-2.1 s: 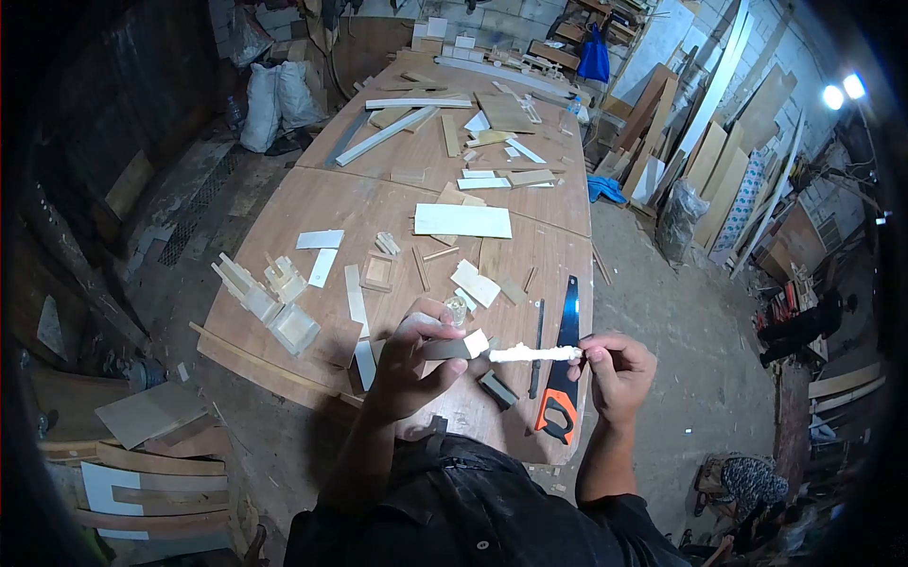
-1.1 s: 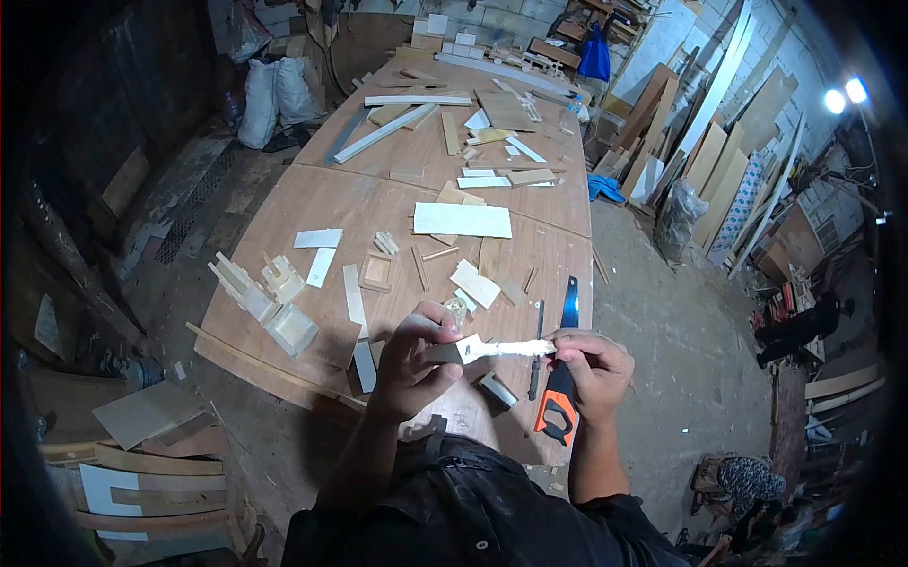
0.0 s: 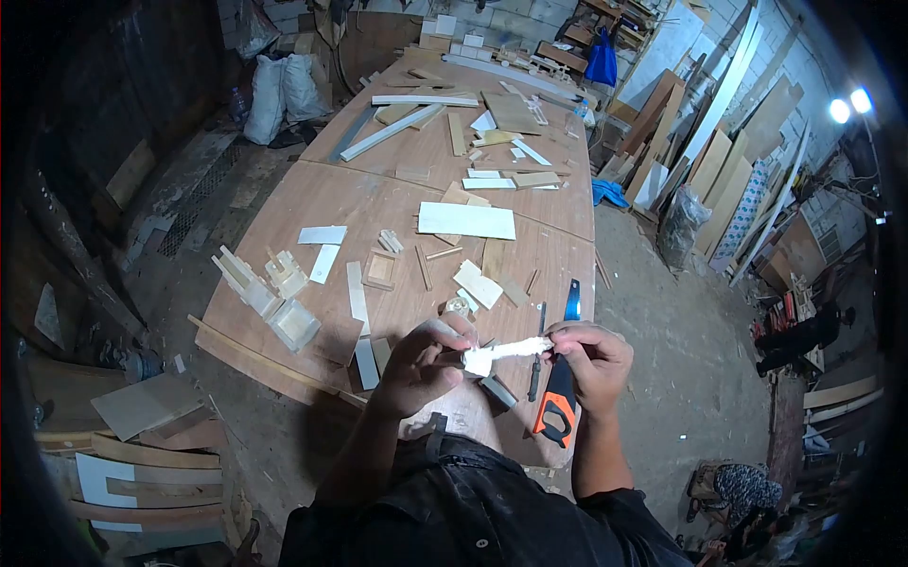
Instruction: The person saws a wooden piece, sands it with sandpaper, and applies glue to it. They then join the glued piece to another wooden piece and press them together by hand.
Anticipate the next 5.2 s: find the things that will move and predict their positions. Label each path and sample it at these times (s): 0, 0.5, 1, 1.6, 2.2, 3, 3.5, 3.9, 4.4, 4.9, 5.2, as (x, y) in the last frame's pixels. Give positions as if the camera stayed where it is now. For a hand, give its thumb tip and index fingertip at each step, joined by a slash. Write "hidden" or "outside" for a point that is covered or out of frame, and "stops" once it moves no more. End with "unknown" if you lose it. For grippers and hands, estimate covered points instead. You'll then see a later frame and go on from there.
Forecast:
small wooden block: (467, 360) (466, 367) (359, 371) (322, 432) (332, 413) (302, 387) stops
glue-coated applicator stick: (515, 349) (521, 332) (482, 307) (453, 295) (464, 306) stops
left hand: (457, 379)/(460, 348) (457, 382)/(458, 356) (354, 381)/(345, 359) (309, 437)/(303, 428) (319, 405)/(321, 407) (267, 372)/(268, 372) (286, 381)/(288, 367) (292, 383)/(294, 367) stops
right hand: (560, 341)/(555, 338) (572, 335)/(567, 329) (502, 305)/(501, 300) (456, 302)/(451, 292) (368, 439)/(358, 414) (297, 392)/(306, 382) (300, 390)/(301, 375) stops

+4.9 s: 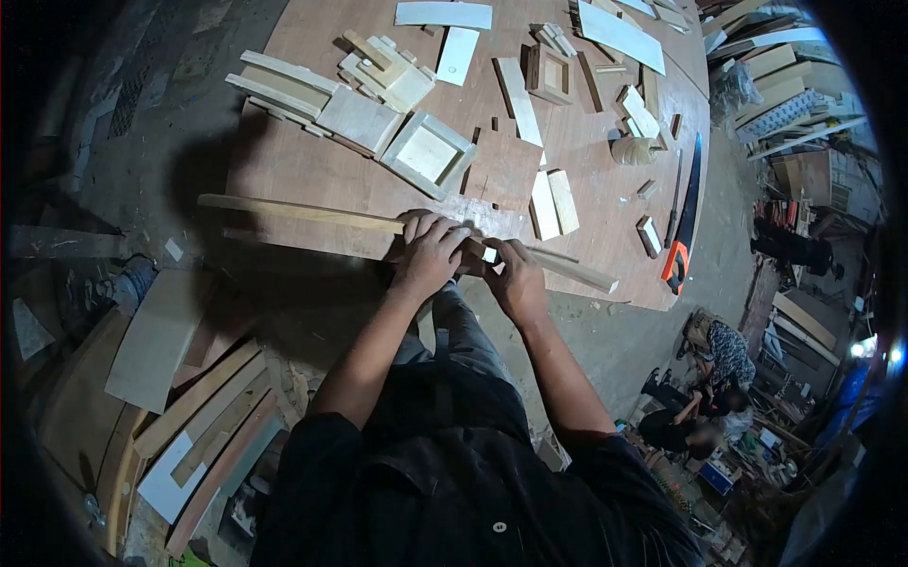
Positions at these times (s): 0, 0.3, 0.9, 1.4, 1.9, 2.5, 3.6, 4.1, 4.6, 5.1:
left hand: (457, 251)/(466, 232) (458, 250)/(466, 233) (460, 254)/(468, 230) (467, 259)/(470, 227) (445, 269)/(452, 238) (474, 265)/(484, 228) (481, 253)/(483, 239) (480, 254)/(484, 237) (473, 255)/(483, 219) (467, 259)/(469, 235)
right hand: (487, 267)/(489, 243) (483, 268)/(487, 242) (481, 268)/(488, 242) (501, 299)/(538, 240) (519, 340)/(527, 325) (576, 340)/(573, 335) (549, 369)/(548, 363) (554, 364)/(553, 358) (562, 361)/(562, 354) (584, 350)/(584, 343)

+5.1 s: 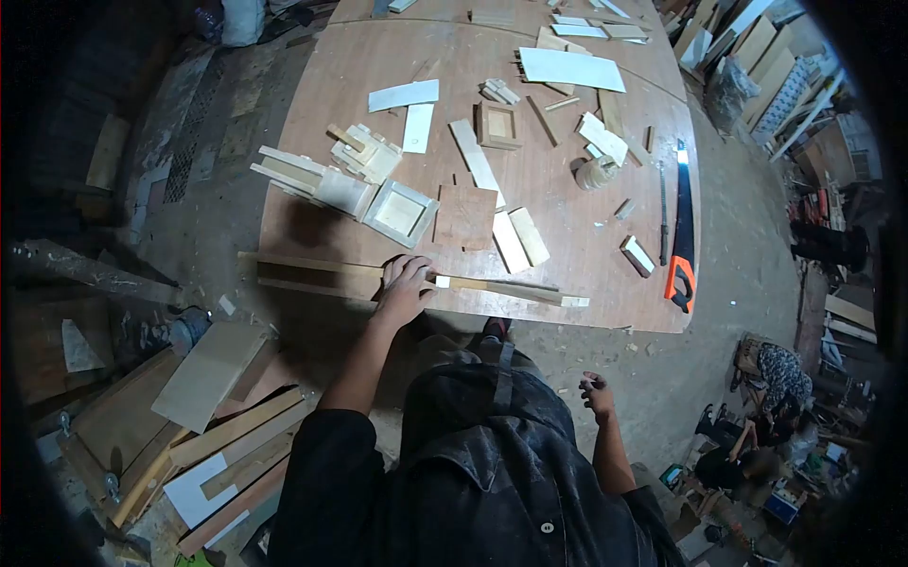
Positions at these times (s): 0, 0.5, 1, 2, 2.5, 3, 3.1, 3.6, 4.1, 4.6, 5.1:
left hand: (434, 293)/(432, 272) (432, 296)/(428, 270) (397, 334)/(383, 319) (477, 431)/(472, 427) (475, 453)/(473, 445) (475, 464)/(475, 457) (481, 463)/(479, 456) (567, 424)/(563, 425) (645, 415)/(646, 409) (665, 403)/(662, 402) (673, 398)/(669, 397)
right hand: (583, 380)/(584, 373) (577, 390)/(578, 383) (594, 369)/(593, 364) (581, 388)/(574, 380) (585, 412)/(577, 403) (582, 427)/(573, 415) (582, 423)/(571, 412) (632, 406)/(623, 396) (670, 396)/(661, 385) (684, 391)/(675, 382) (686, 391)/(677, 380)

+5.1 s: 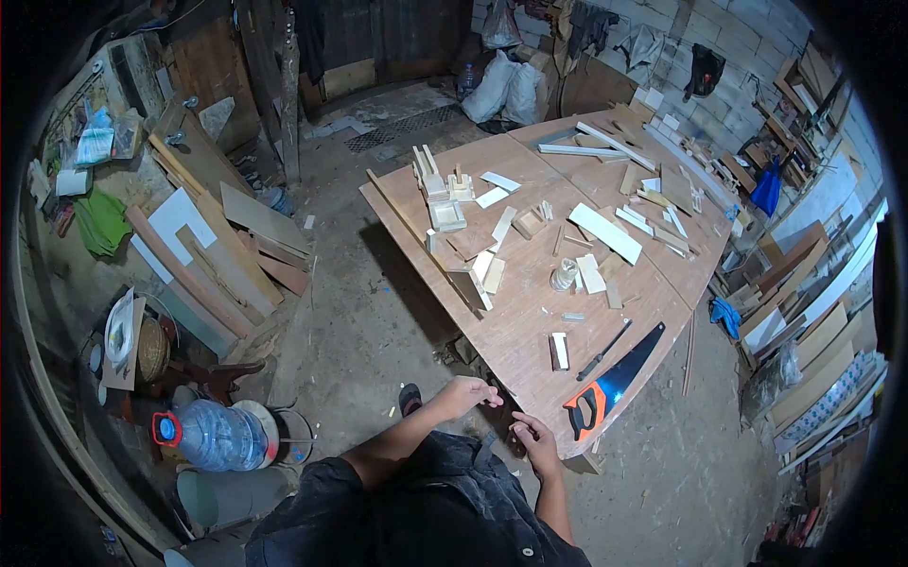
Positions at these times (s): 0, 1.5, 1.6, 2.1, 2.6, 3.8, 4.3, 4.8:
right hand: (517, 429)/(515, 415) (518, 411)/(516, 410) (519, 413)/(516, 412) (513, 416)/(514, 416) (521, 409)/(519, 413) (518, 424)/(516, 428) stops

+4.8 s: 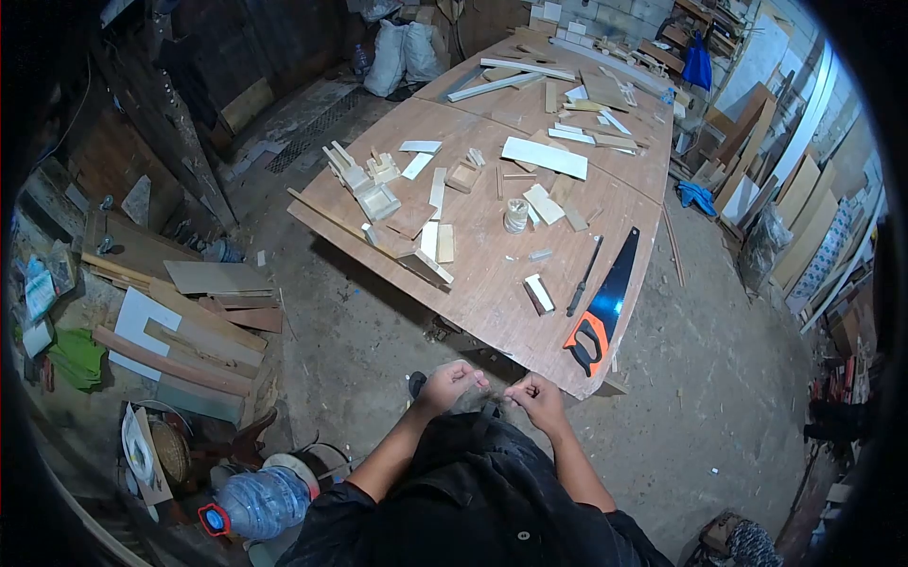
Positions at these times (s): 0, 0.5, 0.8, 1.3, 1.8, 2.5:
left hand: (477, 373)/(480, 380) (481, 381)/(484, 384) (483, 370)/(490, 371) (501, 402)/(501, 326) (484, 393)/(490, 314) (518, 398)/(509, 316)
right hand: (511, 391)/(511, 392) (508, 395)/(505, 393) (511, 398)/(504, 387) (516, 401)/(516, 328) (505, 413)/(502, 337) unknown

